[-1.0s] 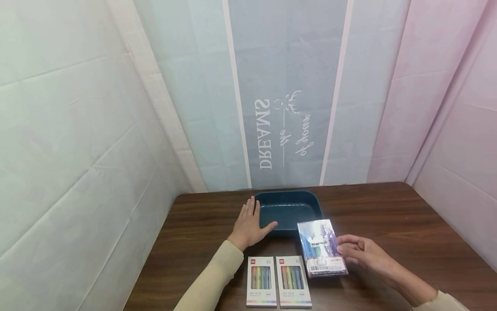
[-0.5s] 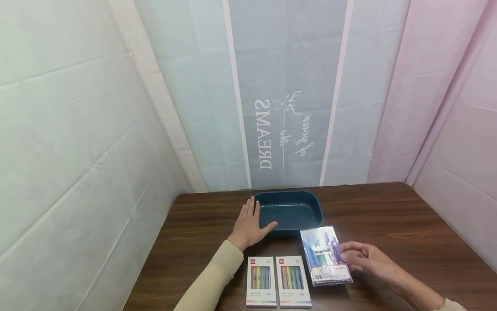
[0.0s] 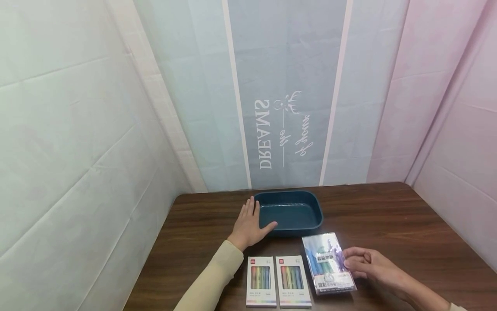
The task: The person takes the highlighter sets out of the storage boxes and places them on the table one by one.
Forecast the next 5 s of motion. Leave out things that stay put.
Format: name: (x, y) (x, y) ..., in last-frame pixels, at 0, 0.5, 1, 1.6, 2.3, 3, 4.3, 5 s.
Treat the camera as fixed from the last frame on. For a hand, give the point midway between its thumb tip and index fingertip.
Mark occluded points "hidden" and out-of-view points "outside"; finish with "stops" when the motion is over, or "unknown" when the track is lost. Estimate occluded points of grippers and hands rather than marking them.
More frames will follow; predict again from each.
clear plastic pack of highlighters: (327, 262) (328, 266) (327, 270) (328, 272) stops
right hand: (351, 262) (350, 268) (350, 272) (350, 275) (351, 276) (352, 276) (352, 277) (354, 273)

